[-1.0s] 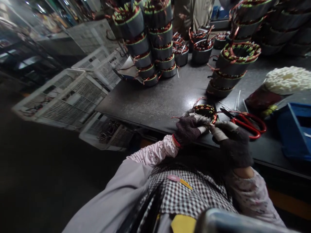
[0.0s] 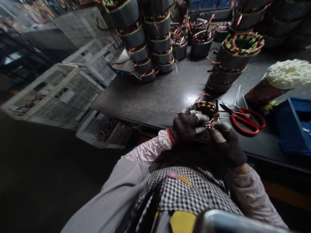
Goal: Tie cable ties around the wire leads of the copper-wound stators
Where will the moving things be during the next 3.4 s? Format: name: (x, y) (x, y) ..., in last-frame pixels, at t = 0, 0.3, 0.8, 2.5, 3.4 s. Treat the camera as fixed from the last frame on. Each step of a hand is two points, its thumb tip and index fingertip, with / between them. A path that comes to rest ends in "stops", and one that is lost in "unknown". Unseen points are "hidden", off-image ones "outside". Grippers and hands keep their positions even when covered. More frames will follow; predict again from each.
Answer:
copper-wound stator: (205, 115) (209, 109) (208, 116) (205, 113) (205, 112)
white cable tie: (215, 115) hidden hidden (224, 93) hidden
left hand: (209, 130)/(209, 123) (214, 133)/(213, 128) (196, 125)/(202, 123) (204, 117)/(205, 109) (209, 120)/(211, 118)
right hand: (213, 132)/(213, 132) (224, 105)/(224, 109) unknown

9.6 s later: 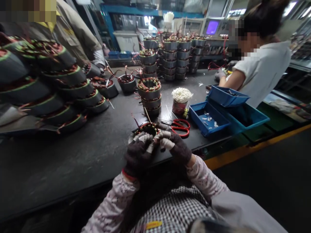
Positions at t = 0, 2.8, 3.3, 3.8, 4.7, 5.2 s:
copper-wound stator: (147, 133) (123, 160) (98, 186) hidden hidden hidden
red-handled scissors: (177, 127) (182, 137) (182, 137) (167, 127) (165, 128) (162, 127)
left hand: (152, 141)/(152, 139) (159, 149)/(149, 137) (157, 150)/(144, 133) (140, 124)/(143, 125) unknown
right hand: (156, 142)/(152, 145) (180, 139)/(179, 133) (179, 138)/(180, 135) (170, 127)/(168, 125) (167, 128)/(166, 126) (168, 131)/(163, 118)

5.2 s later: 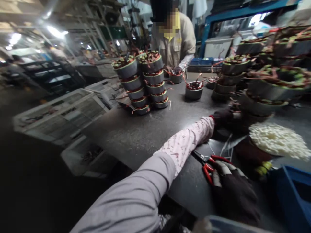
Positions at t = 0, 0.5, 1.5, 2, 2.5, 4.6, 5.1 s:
copper-wound stator: (150, 62) (150, 63) (147, 71) (155, 71) (177, 139) (186, 164) (186, 169)
red-handled scissors: (209, 164) (210, 165) (224, 162) (231, 160) (234, 161) (243, 186) (243, 186)
tall stack of stators: (157, 91) (155, 90) (148, 104) stops

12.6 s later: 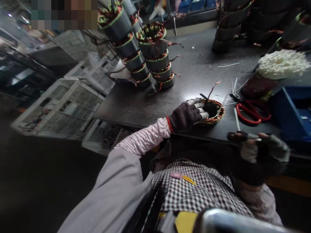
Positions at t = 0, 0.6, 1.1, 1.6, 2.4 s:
white cable tie: (237, 120) (211, 132) (211, 127) (212, 128) hidden
left hand: (204, 120)/(208, 117) (207, 117)/(215, 107) (211, 121)/(213, 117) (211, 122)/(213, 120) (211, 122)/(215, 118)
right hand: (244, 139)/(248, 134) (214, 148)/(210, 144) (216, 131)/(219, 129) (213, 126)/(215, 124) (213, 124)/(211, 121)

